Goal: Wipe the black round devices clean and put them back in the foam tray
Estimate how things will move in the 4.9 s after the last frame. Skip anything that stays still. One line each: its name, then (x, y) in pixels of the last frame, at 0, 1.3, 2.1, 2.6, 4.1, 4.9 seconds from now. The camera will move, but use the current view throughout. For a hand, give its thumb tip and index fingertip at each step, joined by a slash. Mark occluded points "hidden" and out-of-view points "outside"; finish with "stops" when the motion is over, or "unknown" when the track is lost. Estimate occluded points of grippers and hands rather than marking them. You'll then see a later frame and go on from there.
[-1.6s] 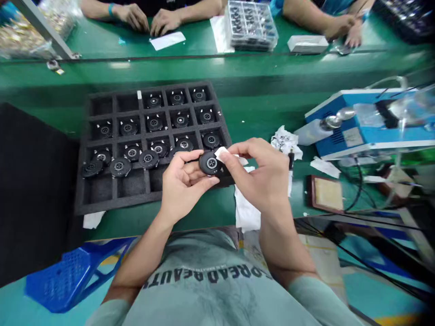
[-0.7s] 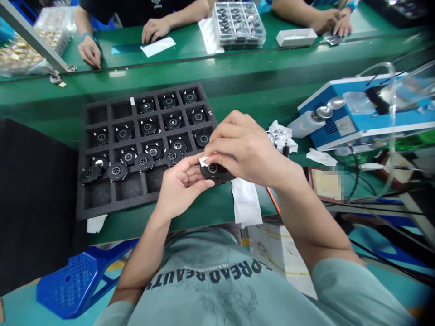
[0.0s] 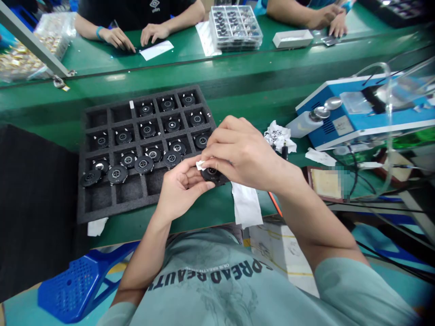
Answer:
black round device: (211, 171) (204, 164) (205, 163) (202, 166) (206, 170) (201, 164)
small folded white wipe: (200, 166) (208, 166) (218, 162) (210, 166) (200, 167) (256, 146)
left hand: (217, 185)/(209, 159) (217, 180)/(198, 155) (218, 181)/(196, 157) (210, 177)/(192, 166) (216, 184)/(203, 159) (211, 179)/(193, 157)
right hand: (204, 159)/(204, 164) (213, 165)/(214, 172) (220, 162)/(224, 168) (210, 165)/(214, 172) (205, 161)/(204, 169) (256, 140)/(253, 149)

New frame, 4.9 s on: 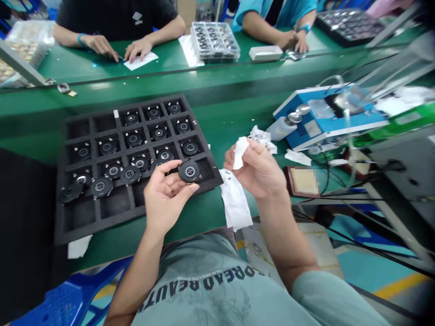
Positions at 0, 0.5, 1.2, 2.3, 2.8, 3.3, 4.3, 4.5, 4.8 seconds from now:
black round device: (190, 171) (187, 173) (196, 180) (193, 174) stops
small folded white wipe: (240, 152) (229, 161) (204, 158) (211, 168) (208, 171) (199, 181) (211, 162) (213, 158) (216, 153)
left hand: (200, 186)/(181, 165) (198, 187)/(178, 167) (200, 191)/(189, 173) (200, 191)/(181, 156) (205, 196)/(190, 160) (207, 190)/(195, 164) (203, 186)/(187, 159) (203, 189)/(189, 161) (204, 190)/(191, 161)
right hand: (239, 147)/(238, 155) (230, 155)/(230, 160) (208, 154)/(208, 159) (211, 165)/(214, 166) (204, 168)/(208, 171) (203, 179)/(203, 184) unknown

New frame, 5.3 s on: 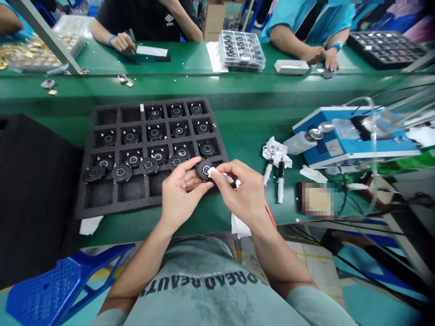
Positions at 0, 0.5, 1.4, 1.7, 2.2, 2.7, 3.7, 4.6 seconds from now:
black round device: (205, 170) (204, 170) (206, 171) (203, 169) (207, 171) (209, 178) (209, 171) (212, 170)
small folded white wipe: (212, 172) (217, 154) (227, 161) (213, 171) (216, 171) (203, 173) (217, 175) (239, 142)
left hand: (215, 184)/(200, 158) (214, 186)/(201, 159) (216, 186)/(202, 159) (214, 186)/(200, 157) (216, 186)/(204, 159) (218, 192)/(211, 164) (219, 187)/(205, 160) (194, 189)/(191, 170)
right hand: (212, 166)/(213, 172) (220, 156)/(221, 162) (230, 160)/(231, 165) (216, 168)/(217, 173) (219, 169)/(220, 174) (206, 167)/(205, 173) (225, 168)/(227, 173) (238, 139)/(237, 143)

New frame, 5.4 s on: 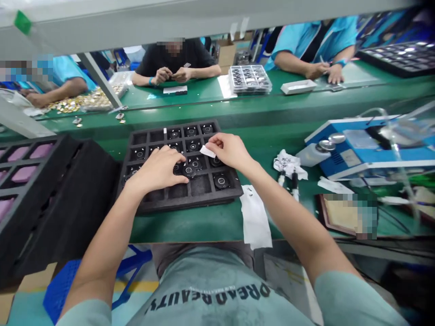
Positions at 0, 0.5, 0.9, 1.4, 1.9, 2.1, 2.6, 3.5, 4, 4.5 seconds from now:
black round device: (190, 169) (188, 166) (187, 161) (214, 172) (213, 178) (213, 179) (216, 181) (218, 188) (214, 182) (214, 184)
large stained white tissue: (255, 216) (255, 216) (273, 201) (281, 191) (235, 159) (226, 164) (210, 167) (192, 174) (208, 159) (198, 160)
left hand: (187, 180)/(185, 162) (189, 176)/(188, 161) (192, 171)/(185, 154) (224, 184)/(206, 165) (222, 191)/(206, 172) (223, 191)/(207, 172) (221, 193)/(209, 176) (220, 196)/(214, 180) (216, 196)/(208, 174) (217, 198)/(210, 176)
right hand: (208, 144)/(209, 146) (261, 185)/(261, 190) (264, 180)/(265, 184) (277, 180)/(276, 186) (239, 172)/(238, 170) (228, 179)/(226, 177) (223, 185)/(221, 183) (229, 182)/(226, 178) (254, 160)/(254, 165) (244, 161)/(243, 167)

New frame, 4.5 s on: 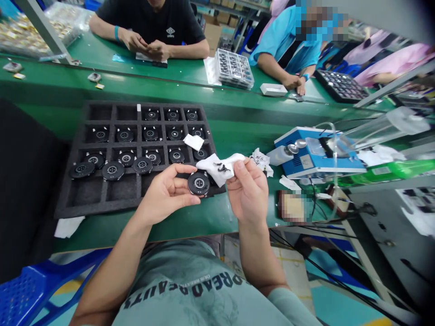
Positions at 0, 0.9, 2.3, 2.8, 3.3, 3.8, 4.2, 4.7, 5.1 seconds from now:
black round device: (199, 183) (192, 177) (193, 181) (194, 181) (191, 175) (188, 172) (185, 169) (188, 166) (186, 165)
small folded white wipe: (194, 141) (194, 141) (194, 141) (194, 141) (194, 141) (194, 141) (190, 141) (298, 133) (291, 140)
large stained white tissue: (220, 168) (208, 173) (202, 173) (200, 174) (240, 171) (236, 193) (231, 190) stops
left hand: (204, 201)/(194, 173) (207, 194)/(185, 170) (207, 194)/(186, 174) (207, 195)/(188, 174) (200, 191)/(182, 172) (198, 187)/(180, 167) (198, 182)/(176, 162) (197, 179)/(178, 158) (197, 179)/(178, 157)
right hand: (237, 160)/(233, 166) (219, 178)/(215, 182) (212, 170)/(208, 172) (208, 172)/(205, 172) (268, 164)/(262, 168) (251, 168)/(254, 172) (195, 139)/(197, 139) (294, 134)/(293, 132) (292, 142)/(293, 142)

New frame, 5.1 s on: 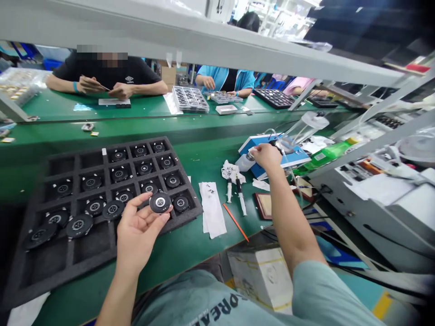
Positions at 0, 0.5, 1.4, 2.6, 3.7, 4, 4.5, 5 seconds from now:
black round device: (160, 202) (163, 206) (162, 213) (168, 212) (164, 209) (165, 210) (173, 215) (170, 218)
small folded white wipe: (251, 152) (251, 157) (153, 212) (167, 213) (160, 203) (154, 204) (159, 212) (150, 219)
left hand: (172, 213)/(151, 196) (174, 217)/(155, 200) (171, 226)/(156, 209) (178, 224)/(161, 207) (178, 218)/(153, 211) (179, 222)/(158, 210) (182, 227)/(165, 212) (181, 227)/(165, 214)
right hand: (253, 153)/(254, 153) (252, 155)/(252, 155) (167, 203)/(172, 208) (176, 202)/(175, 208) (171, 199)/(172, 205) (166, 198)/(165, 204) (166, 204)/(163, 211) (164, 209)/(162, 213)

